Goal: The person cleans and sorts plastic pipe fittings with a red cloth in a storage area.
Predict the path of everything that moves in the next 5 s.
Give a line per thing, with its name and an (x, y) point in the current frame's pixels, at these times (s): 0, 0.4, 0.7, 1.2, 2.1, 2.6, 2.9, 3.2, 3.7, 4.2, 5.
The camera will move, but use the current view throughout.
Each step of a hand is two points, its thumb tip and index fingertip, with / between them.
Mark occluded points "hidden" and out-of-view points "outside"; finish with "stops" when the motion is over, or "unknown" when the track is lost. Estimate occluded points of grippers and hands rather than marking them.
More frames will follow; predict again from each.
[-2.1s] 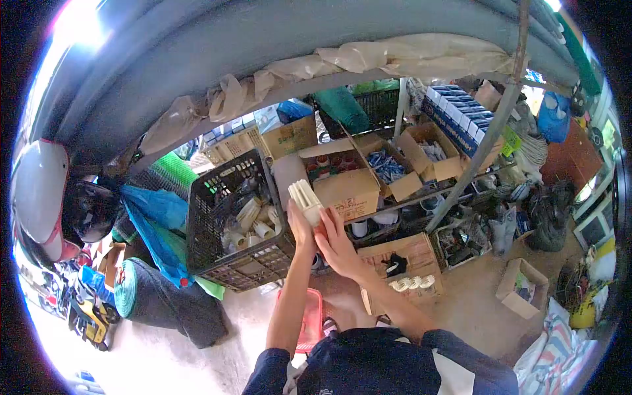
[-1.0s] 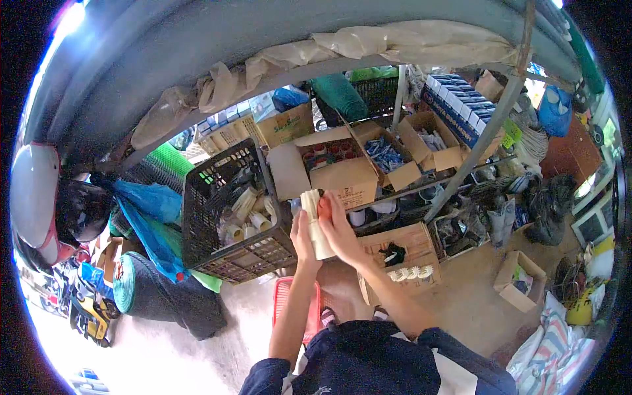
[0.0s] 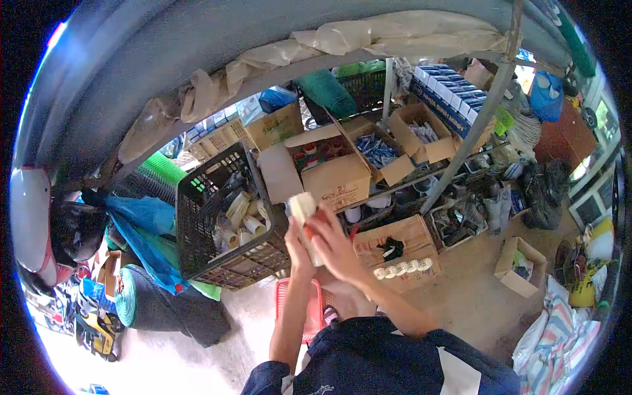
red cloth: (314, 225) (328, 224) (347, 249) (427, 278) (454, 257) (442, 258) (441, 277) (442, 290) (436, 264) (404, 285) (400, 303)
cream slotted pipe fitting: (308, 227) (315, 234) (325, 235) (406, 274) (447, 258) (436, 258) stops
left hand: (289, 219)/(308, 211) (296, 228)/(308, 217) (323, 227)/(329, 219) (405, 283)/(418, 261) (360, 318)/(358, 311) (341, 359)/(336, 357) (353, 345)/(349, 344) (338, 342)/(336, 341) (262, 271)/(262, 263) (225, 255)/(226, 243) (249, 255)/(259, 240)
right hand: (316, 238)/(309, 221) (327, 205)/(314, 209) (347, 242)/(347, 239) (420, 280)/(427, 274) (449, 258)/(457, 257) (438, 257)/(445, 256) (444, 266)/(445, 268) (450, 283)/(442, 282) (447, 257)/(436, 253) (414, 274)/(404, 272) (410, 292)/(402, 290)

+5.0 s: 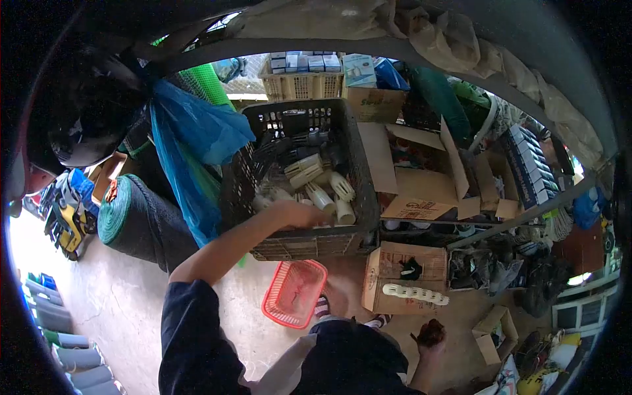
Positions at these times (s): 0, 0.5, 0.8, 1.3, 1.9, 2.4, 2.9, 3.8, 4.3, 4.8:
red cloth: (431, 334) (430, 349) (431, 345) (431, 340) (428, 355) (437, 309) (468, 246) (474, 251) (477, 272) (482, 277)
cream slotted pipe fitting: (342, 186) (342, 186) (342, 186) (342, 186) (339, 182) (281, 171) (458, 239) (471, 252) (473, 270) (477, 271)
cream slotted pipe fitting: (308, 211) (297, 203) (281, 185) (270, 179) stops
left hand: (313, 234)/(328, 220) (288, 198)/(292, 193) (275, 179)/(269, 185) (303, 199)/(321, 184) (330, 198)/(347, 182) (255, 165)/(270, 153) (445, 241)/(440, 226) (481, 254)/(470, 233) (467, 257)/(461, 239) (464, 258)/(467, 248)
right hand: (445, 327)/(438, 323) (445, 345)/(440, 340) (444, 341)/(438, 337) (447, 335)/(441, 330) (441, 352)/(438, 349) (458, 312)/(449, 296) (460, 264)/(471, 233) (469, 258)/(471, 234) (470, 286)/(484, 250) (473, 293)/(486, 259)

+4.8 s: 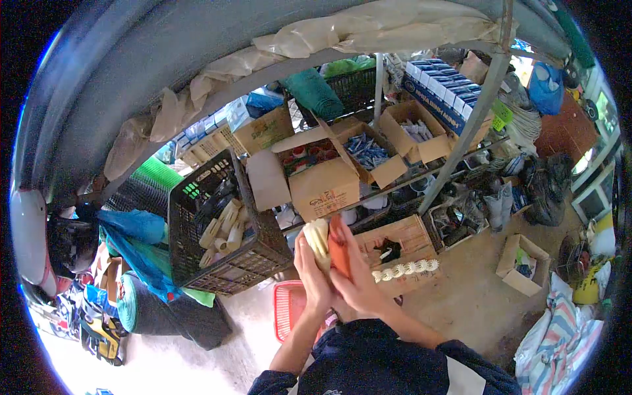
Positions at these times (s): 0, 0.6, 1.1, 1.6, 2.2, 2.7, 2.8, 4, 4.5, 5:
red cloth: (339, 249) (343, 268) (350, 267) (368, 261) (380, 256) (365, 256) (372, 251) (397, 286) (384, 272) (384, 301)
cream slotted pipe fitting: (319, 247) (315, 248) (325, 246) (345, 241) (362, 248) (345, 238) (358, 251) (372, 258) (364, 266) (369, 276)
left hand: (301, 240)/(313, 227) (296, 239)/(305, 228) (312, 234)/(313, 226) (335, 227)/(340, 218) (358, 248)/(353, 226) (324, 231)/(341, 225) (342, 242)/(356, 234) (357, 234)/(363, 217) (354, 243)/(353, 226) (365, 242)/(365, 238)
right hand: (333, 268)/(336, 230) (336, 283)/(346, 240) (342, 285)/(355, 243) (357, 271)/(355, 255) (386, 251)/(377, 233) (360, 278)/(364, 242) (367, 265)/(375, 227) (391, 254)/(364, 269) (374, 283)/(367, 251) (378, 261)/(353, 270)

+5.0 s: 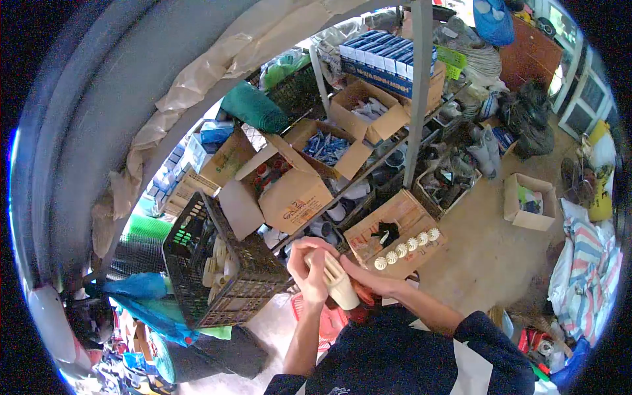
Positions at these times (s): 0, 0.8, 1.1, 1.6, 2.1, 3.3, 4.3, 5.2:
red cloth: (361, 299) (394, 305) (396, 300) (437, 279) (438, 238) (470, 320) (451, 236) (374, 290)
cream slotted pipe fitting: (336, 280) (353, 288) (356, 274) (409, 260) (414, 250) (421, 225) stops
left hand: (321, 249)/(319, 244) (337, 260)/(346, 253) (347, 255)/(350, 248) (410, 254)/(411, 237) (411, 233)/(407, 243) (421, 226)/(423, 218) (338, 313)/(337, 306) (211, 282)/(204, 277)
right hand: (339, 263)/(326, 275) (371, 270)/(351, 309) (380, 283)/(367, 291) (431, 261)/(420, 269) (440, 239)/(438, 231) (470, 311)/(470, 318) (463, 232)/(453, 226) (390, 280)/(376, 272)

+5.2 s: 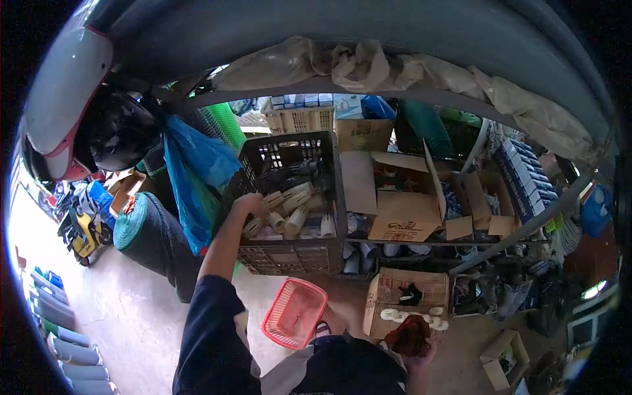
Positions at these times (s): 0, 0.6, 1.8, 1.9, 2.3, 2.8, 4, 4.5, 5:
red cloth: (410, 337) (401, 336) (470, 279) (469, 275) (470, 275) (456, 282) (465, 279) (465, 284) (475, 278)
cream slotted pipe fitting: (270, 201) (269, 196) (460, 270) (455, 269) (459, 257) (457, 248) (465, 262) (462, 264) (464, 271)
left hand: (263, 214)/(257, 203) (268, 206)/(260, 198) (455, 270)/(453, 271) (446, 275)/(445, 270) (450, 260)/(447, 250) (454, 250)/(454, 246) (456, 252)/(460, 250) (447, 264)/(455, 263) (458, 272)/(458, 265)
right hand: (431, 338)/(420, 324) (420, 339)/(412, 323) (454, 297)/(472, 269) (456, 296)/(473, 268) (453, 298)/(473, 269) (439, 300)/(463, 272) (447, 300)/(464, 276) (448, 308)/(465, 283) (459, 301)/(476, 272)

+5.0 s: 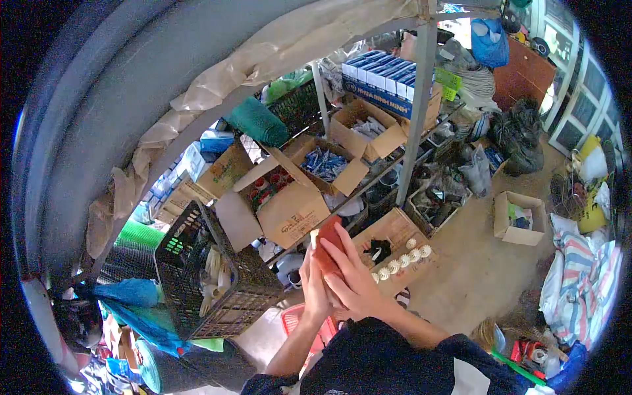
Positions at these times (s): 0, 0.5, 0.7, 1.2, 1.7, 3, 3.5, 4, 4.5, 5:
red cloth: (329, 247) (329, 272) (332, 243) (331, 275) (345, 234) (340, 260) (333, 255) (338, 286) (368, 272) (371, 275)
cream slotted pipe fitting: (317, 247) (314, 247) (324, 257) (317, 246) (337, 267) (325, 254) (319, 250) (307, 253) (330, 260) (340, 290)
left hand: (310, 253)/(322, 238) (298, 246)/(306, 231) (303, 251)/(308, 235) (291, 240)/(305, 226) (330, 253)/(342, 246) (306, 250)/(325, 243) (306, 248)/(321, 247) (282, 241)/(303, 233) (306, 261)/(300, 239) (341, 288)/(329, 280)
right hand: (328, 277)/(325, 242) (327, 288)/(329, 255) (331, 270)/(332, 234) (326, 292)/(331, 257) (343, 256)/(347, 220) (338, 275)/(339, 237) (330, 274)/(330, 237) (332, 284)/(334, 253) (362, 279)/(360, 245) (354, 274)/(352, 265)

